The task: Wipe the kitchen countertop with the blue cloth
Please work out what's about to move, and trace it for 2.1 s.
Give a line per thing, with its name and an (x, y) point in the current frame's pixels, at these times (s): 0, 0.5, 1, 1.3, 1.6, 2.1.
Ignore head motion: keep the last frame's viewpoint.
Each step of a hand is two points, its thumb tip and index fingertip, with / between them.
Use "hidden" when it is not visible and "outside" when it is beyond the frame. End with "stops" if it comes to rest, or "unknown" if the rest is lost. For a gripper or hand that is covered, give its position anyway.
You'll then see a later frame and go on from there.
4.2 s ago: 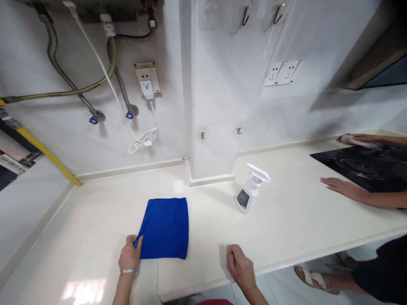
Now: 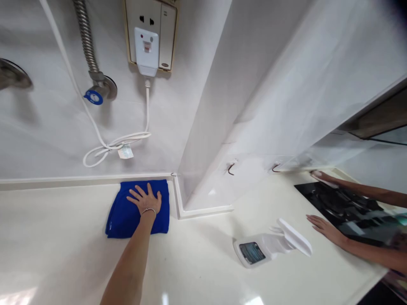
blue cloth: (139, 208) (144, 207) (148, 240) (145, 278) (98, 286) (90, 293)
left hand: (157, 193)/(146, 186) (165, 196)/(158, 186) (169, 227)/(163, 213) (166, 259)/(160, 240) (127, 260)/(115, 243) (126, 293)/(123, 267)

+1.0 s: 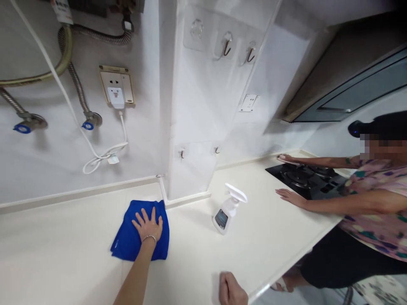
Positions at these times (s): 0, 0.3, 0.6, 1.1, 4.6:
blue cloth: (142, 230) (141, 258) (103, 268) (97, 273) (39, 284)
left hand: (158, 217)/(152, 208) (158, 241)/(151, 228) (125, 246)/(114, 236) (126, 271)/(123, 252) (65, 256)/(54, 252)

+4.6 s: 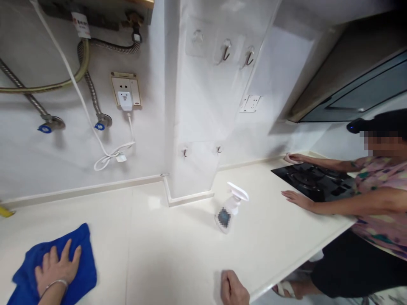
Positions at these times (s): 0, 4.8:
blue cloth: (56, 269) outside
left hand: (78, 246)/(68, 242) outside

